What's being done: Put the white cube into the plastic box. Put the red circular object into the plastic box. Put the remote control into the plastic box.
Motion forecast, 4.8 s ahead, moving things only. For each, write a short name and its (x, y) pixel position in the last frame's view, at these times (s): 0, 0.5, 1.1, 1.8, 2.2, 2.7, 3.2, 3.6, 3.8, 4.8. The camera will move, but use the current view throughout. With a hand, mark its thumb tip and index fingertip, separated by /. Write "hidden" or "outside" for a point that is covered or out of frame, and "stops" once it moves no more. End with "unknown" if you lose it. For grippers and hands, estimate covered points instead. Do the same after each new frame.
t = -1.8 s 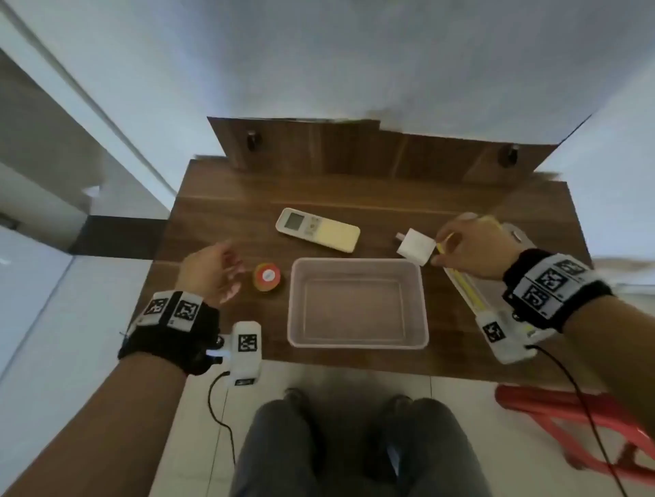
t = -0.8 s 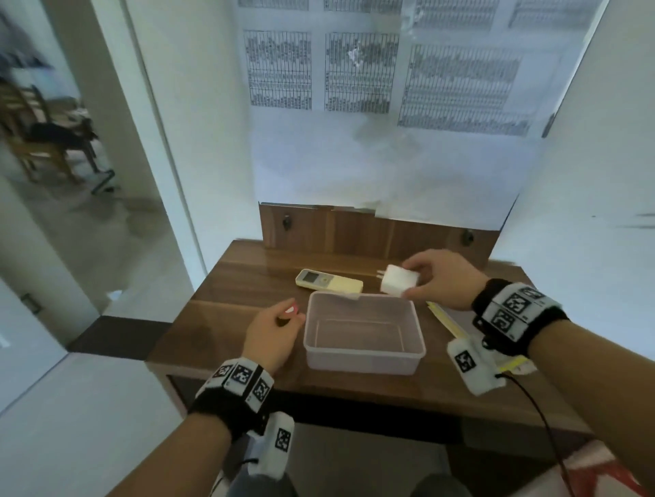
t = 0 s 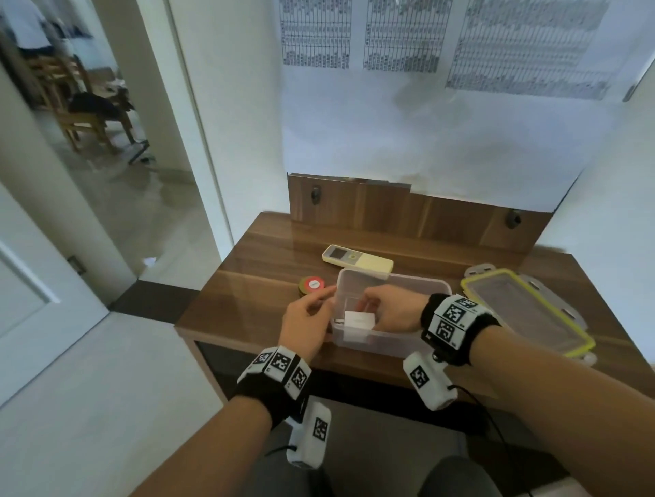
red round tape roll: (313, 286) (313, 286) (316, 283) (401, 321) (398, 323) (394, 329) stops
white remote control: (357, 260) (357, 260) (357, 260) (357, 260) (357, 260) (357, 260) (357, 260) (357, 260) (357, 260) (390, 298)
left hand: (335, 298)/(342, 288) (330, 287)/(337, 286) (328, 291)/(323, 271) (408, 329)/(411, 313) (405, 348)/(409, 322) (397, 293)/(399, 268) (351, 281)/(329, 266) (343, 284)/(336, 278) (344, 285)/(341, 278) (339, 281)/(350, 284)
right hand: (366, 333)/(359, 312) (362, 309)/(364, 303) (429, 293)/(425, 292) (420, 294)/(416, 306) (420, 299)/(416, 307) (422, 298)/(417, 306) (397, 240)/(398, 244) (367, 258)/(376, 251) (368, 274)/(376, 263) (415, 315)/(415, 296)

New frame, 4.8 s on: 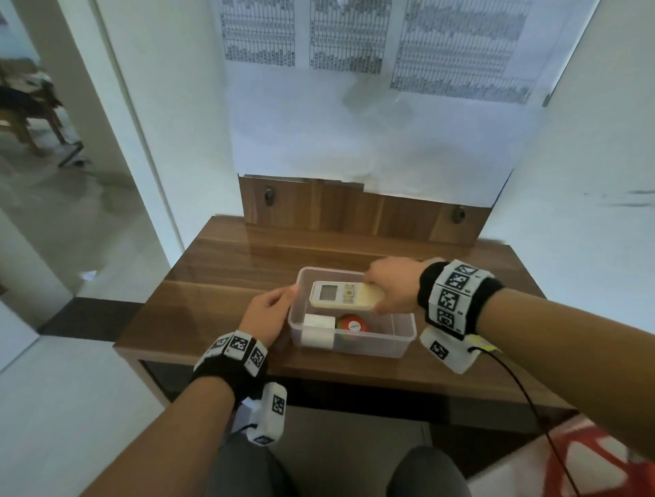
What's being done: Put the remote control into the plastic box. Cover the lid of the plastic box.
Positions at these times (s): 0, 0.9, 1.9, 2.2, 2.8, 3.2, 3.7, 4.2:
clear lid with yellow rim: (481, 339) (481, 339) (474, 264) (437, 226) (358, 288) (357, 292) stops
left hand: (295, 283)/(307, 286) (296, 283)/(308, 291) (298, 285)/(310, 295) (282, 270)/(287, 258) (297, 287)/(298, 260) (301, 288)/(291, 269) (304, 294)/(292, 274) (301, 295)/(293, 275)
right hand: (372, 312)/(371, 293) (393, 279)/(383, 265) (498, 272)/(503, 283) (501, 212)/(482, 222) (410, 275)/(409, 271) (406, 291)/(408, 286) (409, 302)/(409, 296) (405, 307)/(411, 294)

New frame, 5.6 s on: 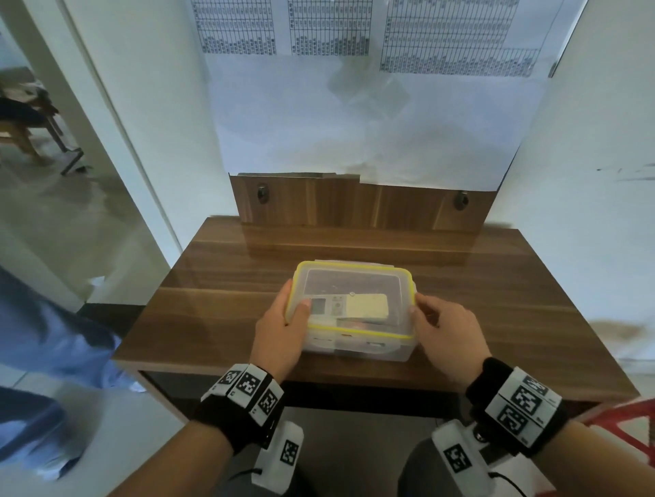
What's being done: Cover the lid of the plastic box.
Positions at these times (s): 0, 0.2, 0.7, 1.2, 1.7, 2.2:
white cube charger: (321, 337) (321, 337) (325, 340) (328, 336) (327, 335) (333, 304)
white remote control: (347, 306) (347, 306) (353, 311) (354, 310) (353, 310) (354, 279)
clear lid with yellow rim: (353, 299) (356, 298) (364, 304) (361, 306) (360, 307) (361, 273)
clear plastic box: (353, 313) (353, 313) (364, 317) (361, 318) (360, 318) (361, 286)
left hand: (306, 298)/(302, 273) (309, 299)/(310, 280) (318, 297)/(298, 271) (325, 306)/(305, 277) (318, 305)/(311, 284) (325, 270)/(319, 258)
right hand: (414, 307)/(410, 297) (413, 309)/(415, 295) (422, 320)/(433, 290) (421, 318)/(426, 292) (420, 312)/(417, 301) (414, 272)/(403, 268)

